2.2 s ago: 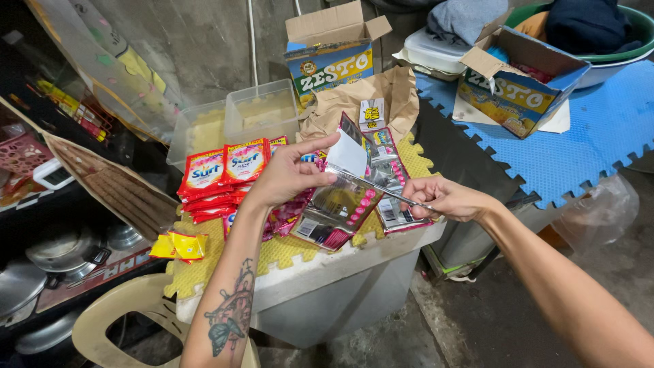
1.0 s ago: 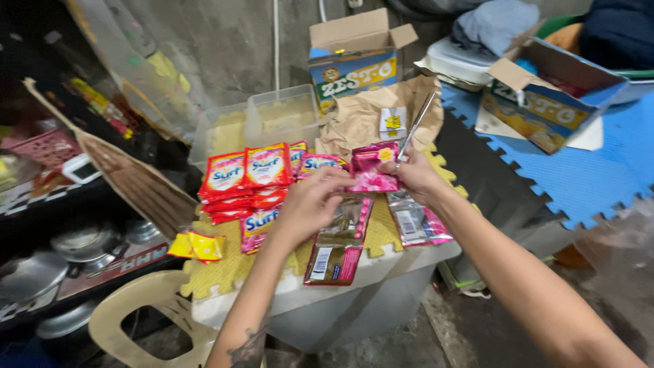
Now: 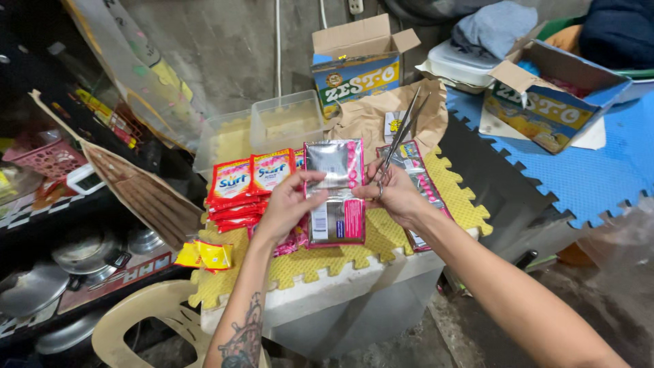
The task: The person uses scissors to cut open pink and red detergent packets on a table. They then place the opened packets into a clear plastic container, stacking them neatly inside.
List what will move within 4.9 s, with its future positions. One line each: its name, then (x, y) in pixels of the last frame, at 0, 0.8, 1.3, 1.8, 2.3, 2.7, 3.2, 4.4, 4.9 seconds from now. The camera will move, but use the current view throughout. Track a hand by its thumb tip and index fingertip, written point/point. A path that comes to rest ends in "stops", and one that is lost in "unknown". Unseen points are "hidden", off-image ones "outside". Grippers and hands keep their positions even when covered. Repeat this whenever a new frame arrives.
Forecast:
metal scissors: (394, 148) (406, 209) (400, 206) (398, 202) (400, 204) (401, 204) (402, 206) (391, 205) (393, 208)
pink detergent sachet strip: (335, 192) (318, 180) (325, 178) (331, 182) (336, 183) (343, 184) (353, 187) (356, 192) (354, 193)
left hand: (324, 196)/(324, 176) (310, 200)/(307, 151) (316, 196)/(315, 144) (323, 198)/(323, 146) (328, 198)/(329, 143) (335, 199)/(337, 145) (345, 204)/(349, 148) (343, 206)/(353, 158) (345, 209)/(353, 160)
right hand: (357, 190)/(371, 176) (435, 233)/(416, 223) (429, 228)/(410, 214) (434, 229)/(415, 215) (429, 232)/(411, 218) (430, 231)/(411, 219) (426, 232)/(406, 219) (420, 232)/(401, 221) (420, 233)/(404, 225)

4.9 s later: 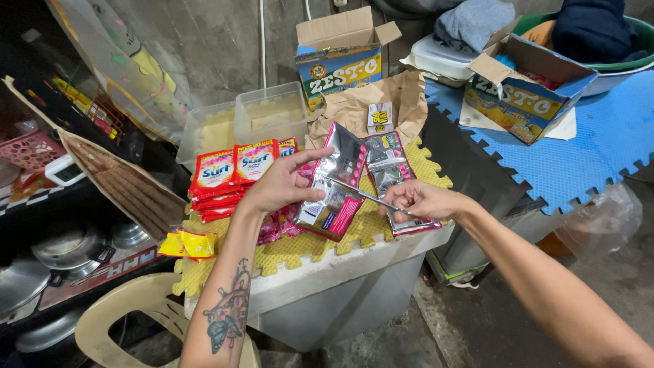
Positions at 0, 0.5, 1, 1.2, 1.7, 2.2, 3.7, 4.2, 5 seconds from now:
metal scissors: (372, 198) (391, 163) (404, 156) (392, 165) (371, 155) (412, 159) (385, 187) stops
pink detergent sachet strip: (333, 183) (353, 189) (368, 193) (366, 195) (345, 180) (306, 162) hidden hidden hidden
pink detergent sachet strip: (395, 178) (395, 178) (395, 178) (395, 178) (395, 178) (395, 178) (313, 155) (319, 162) (321, 158)
pink detergent sachet: hidden (309, 166) (313, 152) (318, 164) (301, 163) hidden hidden hidden hidden
left hand: (323, 198)/(332, 151) (343, 204)/(353, 186) (305, 139)/(317, 128) (318, 159)/(316, 152) (334, 174)/(324, 162) (341, 173)/(342, 168) (308, 157)/(314, 116) (312, 163)/(320, 123) (314, 159)/(318, 117)
right hand: (398, 222)/(383, 214) (393, 171)/(384, 183) (380, 186)/(393, 172) (377, 188)/(385, 172) (359, 176)/(367, 164) (401, 176)/(410, 177) (408, 220)/(391, 207) (414, 222)/(398, 212) (409, 222)/(409, 218)

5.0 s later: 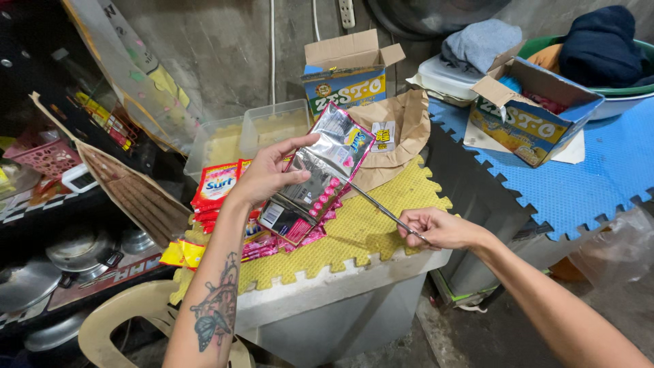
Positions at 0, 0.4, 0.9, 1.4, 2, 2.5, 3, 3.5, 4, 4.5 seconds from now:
metal scissors: (382, 209) (384, 211) (388, 212) (389, 211) (383, 215) (379, 215) (383, 214) (427, 190) (433, 176) (436, 163)
pink detergent sachet strip: (317, 177) (319, 181) (325, 187) (332, 193) (333, 205) (339, 205) (341, 205) (342, 216) (365, 206) (379, 205)
pink Surf sachet: hidden hidden hidden hidden hidden hidden hidden (358, 158) (312, 181) (304, 185)
left hand: (310, 177)/(316, 138) (314, 182)/(321, 141) (321, 187)/(331, 145) (333, 194)/(347, 151) (334, 195)/(346, 160) (337, 198)/(351, 164) (341, 199)/(355, 164) (348, 189)/(352, 146) (302, 165)/(302, 158) (344, 196)/(346, 184)
right hand: (405, 243)/(406, 239) (404, 243)/(404, 238) (409, 243)/(410, 240) (408, 245)/(409, 239) (406, 250)/(404, 243) (400, 248)/(401, 240) (402, 238)/(404, 240) (384, 220)/(395, 201) (383, 203)/(394, 197) (389, 188)/(389, 182)

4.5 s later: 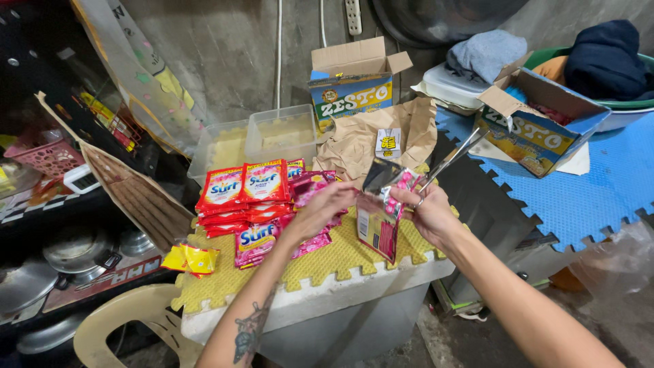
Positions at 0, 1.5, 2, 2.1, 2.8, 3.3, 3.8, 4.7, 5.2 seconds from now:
metal scissors: (441, 167) (392, 207) (391, 207) (391, 206) (389, 211) (392, 214) (389, 215) (381, 219) (378, 218)
pink detergent sachet strip: (384, 208) (320, 181) (322, 181) (322, 180) (332, 186) (337, 186) (344, 192) (342, 200) (338, 200)
left hand: (349, 199)/(351, 186) (310, 199)/(310, 152) (311, 199)/(313, 151) (310, 199)/(313, 151) (321, 202)/(326, 154) (326, 203)/(332, 154) (332, 198)/(341, 161) (328, 210)/(344, 173) (328, 210)/(343, 170)
right hand: (394, 191)/(394, 185) (425, 230)/(412, 219) (424, 230)/(411, 219) (424, 230)/(411, 219) (418, 234)/(406, 224) (419, 233)/(405, 222) (415, 235)/(401, 224) (409, 242)/(394, 229) (405, 244)/(393, 229)

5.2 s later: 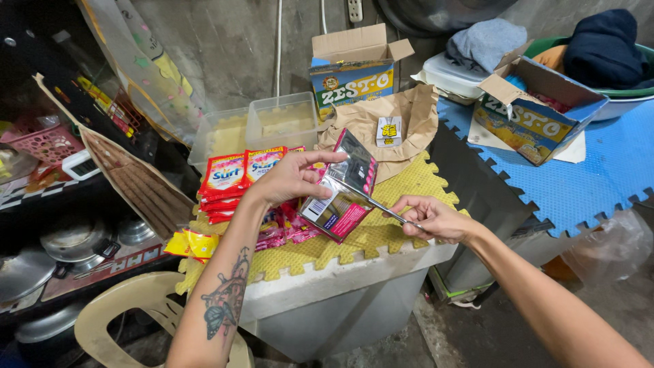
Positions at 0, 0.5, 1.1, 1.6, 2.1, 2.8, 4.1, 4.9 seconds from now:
metal scissors: (378, 205) (379, 206) (382, 205) (382, 208) (383, 210) (385, 205) (346, 140) (346, 140)
pink detergent sachet strip: (340, 187) (341, 189) (337, 189) (340, 190) (337, 195) (319, 197) (311, 156) (299, 151)
pink Surf sachet: hidden hidden hidden hidden hidden hidden (349, 128) (285, 70)
pink detergent sachet: hidden hidden hidden hidden hidden (335, 151) hidden (329, 164)
left hand: (330, 196)/(345, 157) (329, 198)/(344, 159) (329, 200)/(344, 160) (332, 205)/(347, 163) (332, 204)/(345, 162) (320, 187)/(325, 142) (298, 141)/(295, 125) (275, 73)/(273, 67)
right hand: (405, 231)/(393, 217) (409, 229)/(397, 215) (410, 227)/(400, 215) (407, 226)/(394, 215) (406, 229)/(394, 219) (403, 225)/(402, 215) (363, 114)/(364, 118) (299, 92)/(303, 85)

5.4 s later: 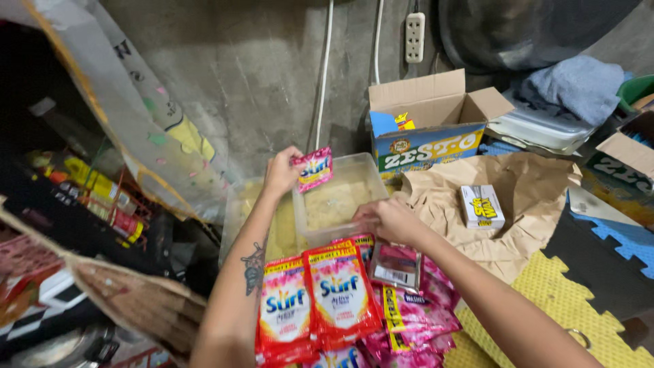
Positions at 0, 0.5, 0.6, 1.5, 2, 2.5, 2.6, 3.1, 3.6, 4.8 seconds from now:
pink detergent sachet strip: (395, 265) (395, 265) (395, 265) (401, 281) (418, 226) (383, 227) (375, 210) (320, 181) (319, 182) (324, 189)
pink Surf sachet: (313, 170) (314, 181) (314, 182) (331, 195) (331, 195) (331, 195) hidden hidden hidden hidden
left hand: (303, 166)/(300, 159) (304, 177)/(304, 168) (306, 173)/(304, 166) (386, 241)/(388, 225) (382, 238)/(372, 223) (366, 221)/(367, 209) (358, 202)/(360, 190) (310, 176)/(310, 167) (308, 185)/(306, 162) (397, 247)/(396, 225)
right hand: (362, 229)/(356, 222) (364, 230)/(356, 226) (363, 230)/(356, 226) (408, 302)/(390, 265) (432, 211)/(417, 211) (395, 229)/(397, 223) (384, 213)/(388, 209) (353, 231)/(351, 225) (353, 232)/(353, 228) (439, 297)/(408, 254)

